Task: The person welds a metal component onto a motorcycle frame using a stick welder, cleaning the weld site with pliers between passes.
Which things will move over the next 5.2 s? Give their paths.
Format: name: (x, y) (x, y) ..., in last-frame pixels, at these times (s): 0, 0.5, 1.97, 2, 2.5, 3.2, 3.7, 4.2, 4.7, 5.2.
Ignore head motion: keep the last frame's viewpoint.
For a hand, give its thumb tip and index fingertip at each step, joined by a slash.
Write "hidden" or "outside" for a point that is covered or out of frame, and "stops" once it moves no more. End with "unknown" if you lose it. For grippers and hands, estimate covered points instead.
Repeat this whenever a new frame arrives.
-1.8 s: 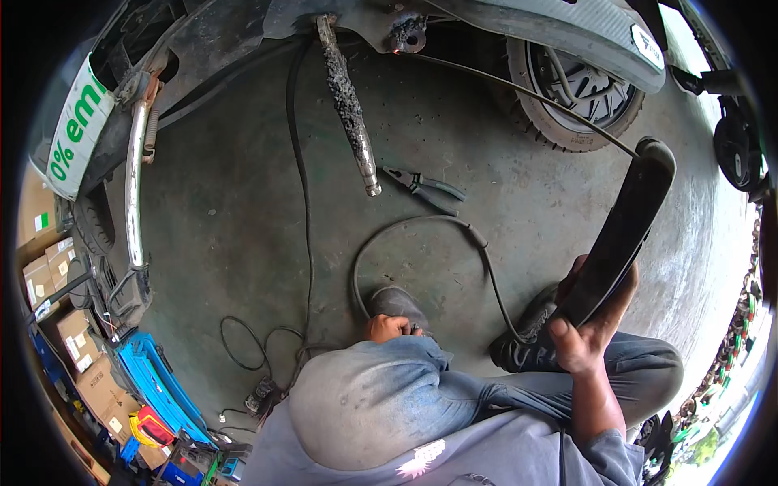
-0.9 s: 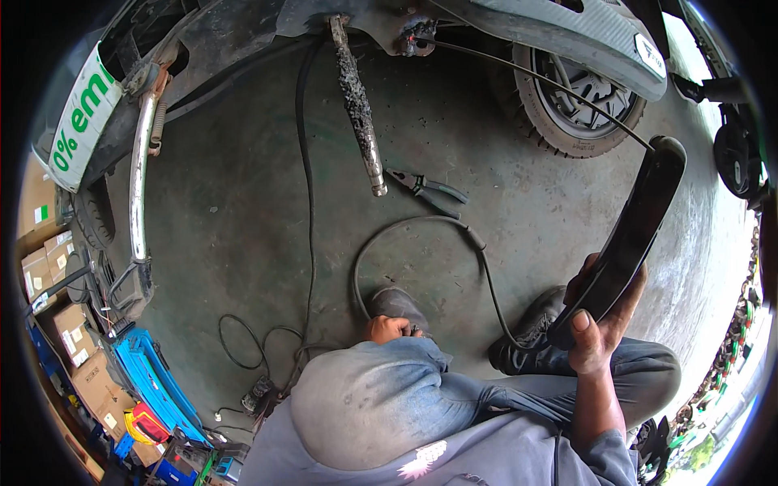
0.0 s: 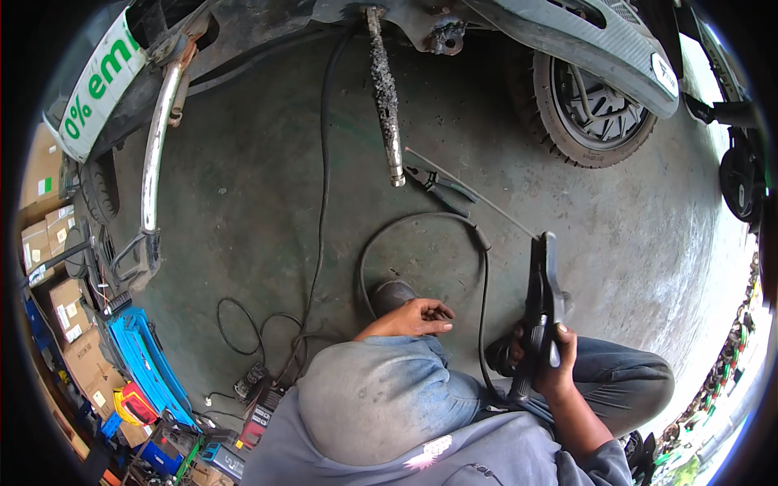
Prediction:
black electrode holder with welding rod: (541, 310) (386, 231) (337, 212) stops
dark-handled pliers: (436, 186) (436, 186) (482, 83) (480, 89) (544, 117) (523, 114) (472, 156) (486, 101) (559, 155) (490, 114)
left hand: (447, 325)/(450, 316) (395, 252)/(412, 254) (417, 320)/(401, 333) (418, 320)/(402, 333) (415, 324)/(405, 329) (414, 330)/(405, 335) (412, 327)/(403, 333) stops
right hand: (564, 324)/(526, 324) (384, 234)/(401, 215) (490, 121)/(490, 114) (480, 119)/(484, 116) (546, 143)/(508, 125) (531, 145)/(488, 150) (477, 178)/(471, 181) (498, 143)/(463, 120) (501, 216)/(534, 138) (479, 158)/(478, 143)

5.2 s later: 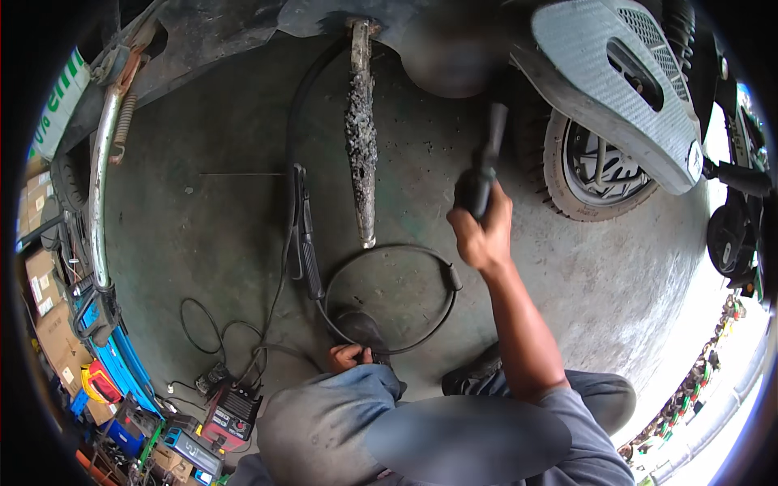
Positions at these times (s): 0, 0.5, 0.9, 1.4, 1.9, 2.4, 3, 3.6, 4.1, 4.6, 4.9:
black electrode holder with welding rod: (303, 232) (303, 232) (303, 232) (303, 232) (303, 232) (303, 232) (303, 232) (321, 224) (588, 382) (580, 395) (577, 376)
dark-handled pliers: (486, 164) (491, 180) (506, 171) (432, 174) (475, 200) (483, 137) (482, 237) stops
black welding ground cable: (287, 241) (287, 241) (287, 241) (287, 241) (287, 241) (287, 241) (282, 280) (268, 268) (284, 265) stops
left hand: (369, 346)/(360, 357) (369, 350)/(356, 360) (369, 347)/(356, 358) (369, 347)/(356, 357) (370, 351)/(355, 360) (369, 350)/(361, 354) (298, 278)/(281, 278) (272, 264)/(266, 262) (233, 321)/(219, 302) (555, 453)/(537, 369) (563, 418)/(547, 352)
right hand: (464, 211)/(466, 192) (478, 211)/(459, 197) (513, 198)/(474, 176) (470, 249)/(420, 227) (443, 255)/(452, 225) (470, 188)/(515, 147) (473, 259)/(488, 239) (335, 255)/(349, 240) (559, 392)/(558, 387) (516, 385)/(527, 361) (520, 375)/(512, 356)

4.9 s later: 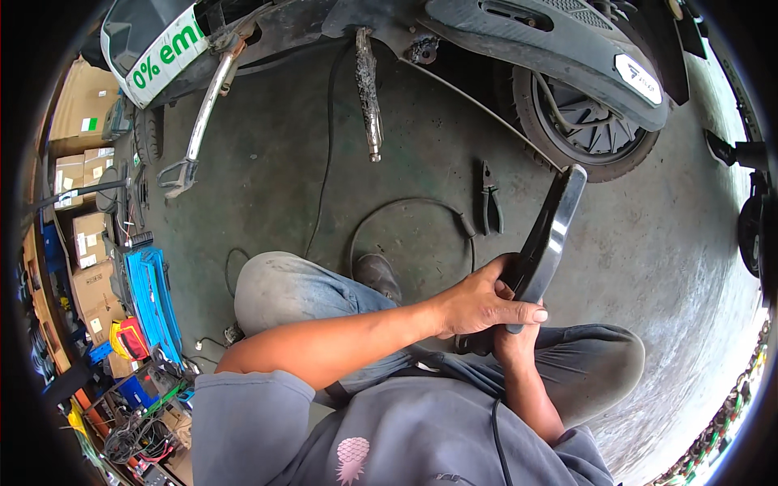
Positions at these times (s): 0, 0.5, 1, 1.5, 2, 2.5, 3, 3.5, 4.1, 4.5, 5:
black electrode holder with welding rod: (543, 253) (533, 246) (522, 247) (556, 252) (573, 225) (560, 218) (573, 243) (549, 241) (566, 236) (554, 252) (560, 245)
left hand: (544, 316)/(532, 267) (538, 310)/(525, 265) (529, 306)/(515, 267) (533, 342)/(491, 278) (503, 445)/(529, 413) (492, 433)/(504, 417) stops
right hand: (505, 286)/(501, 276) (496, 283)/(498, 274) (487, 285)/(495, 270) (520, 293)/(544, 268) (546, 271)/(561, 248) (530, 264)/(550, 249) (544, 280)/(543, 295) (526, 282)/(531, 282) (538, 287)/(554, 268) (532, 302)/(546, 284) (533, 296)/(548, 275)

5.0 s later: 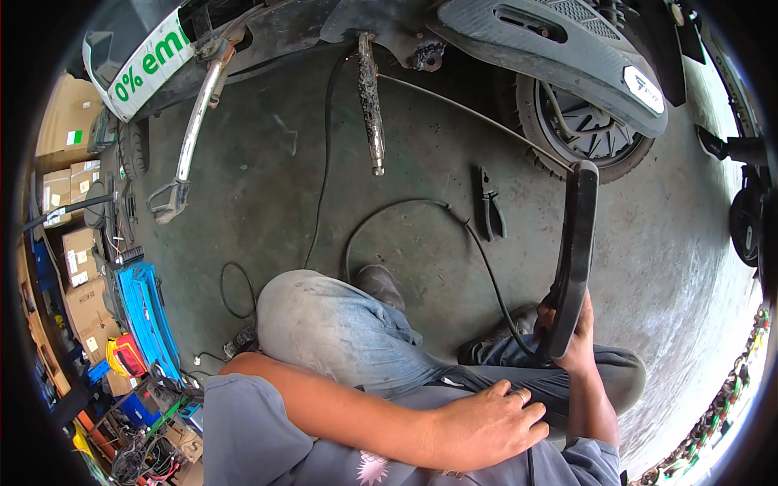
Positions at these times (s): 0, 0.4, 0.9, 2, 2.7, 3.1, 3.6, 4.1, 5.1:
black electrode holder with welding rod: (573, 261) (564, 264) (556, 270) (571, 250) (586, 259) (568, 265) (564, 272) (569, 262) (608, 278)
left hand: (509, 438)/(522, 426) (509, 439)/(523, 426) (513, 441)/(524, 428) (514, 440)/(523, 427) (520, 439)/(527, 427) (521, 442)/(527, 429) (522, 441)/(527, 428) (521, 443)/(526, 430) (565, 405)/(561, 386)
right hand: (543, 307)/(556, 286) (538, 307)/(551, 290) (551, 303)/(566, 281) (540, 296)/(555, 276) (552, 304)/(565, 289) (541, 310)/(555, 286) (545, 317)/(545, 303) (539, 305)/(549, 287) (587, 292)/(626, 244)

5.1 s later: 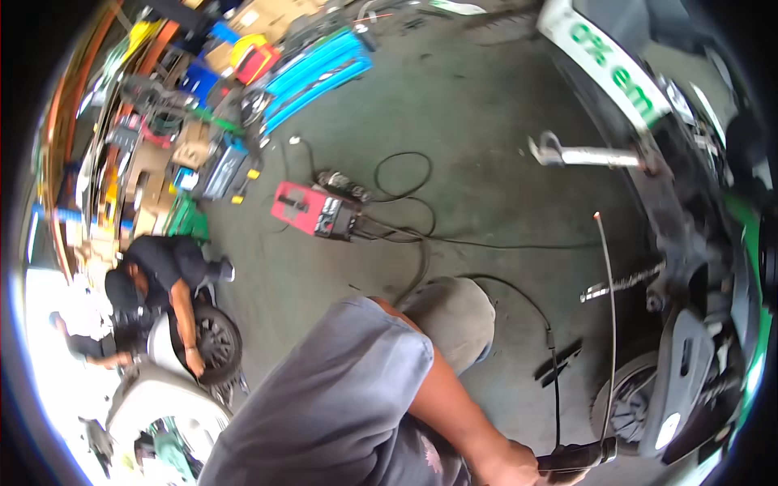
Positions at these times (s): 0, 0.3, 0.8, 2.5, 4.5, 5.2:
black electrode holder with welding rod: (571, 459) (629, 435) hidden (204, 265) hidden outside
left hand: outside/(499, 477) (462, 454)/(464, 454) (248, 386)/(254, 374) (262, 145)/(258, 143) (207, 213)/(217, 208) (250, 403)/(259, 396)
right hand: (557, 454)/(594, 457) (578, 471)/(629, 433) outside/(186, 485) (183, 276)/(193, 276) unknown

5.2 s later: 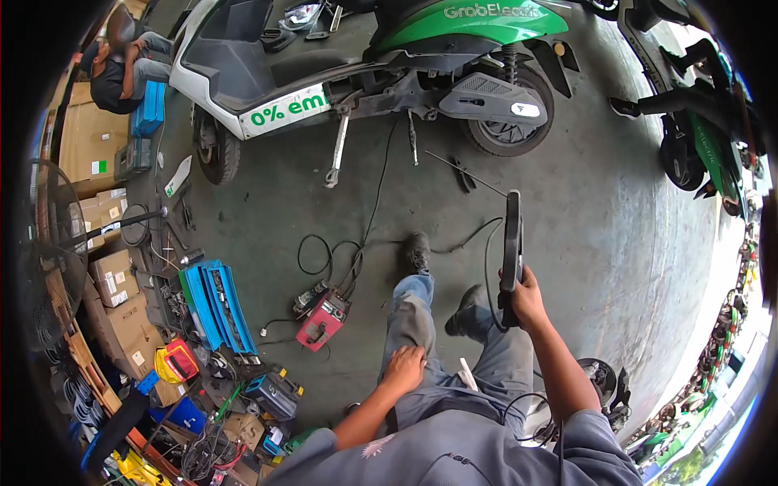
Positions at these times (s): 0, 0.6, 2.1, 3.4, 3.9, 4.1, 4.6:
black electrode holder with welding rod: (512, 253) (511, 187) (495, 179) (482, 176) stops
left hand: (424, 360)/(421, 355) (477, 244)/(470, 235) (508, 213)/(498, 185) (496, 194)/(495, 189) stops
right hand: (504, 270)/(506, 271) (509, 202)/(511, 206) (496, 196)/(492, 190) (488, 199)/(494, 184) stops

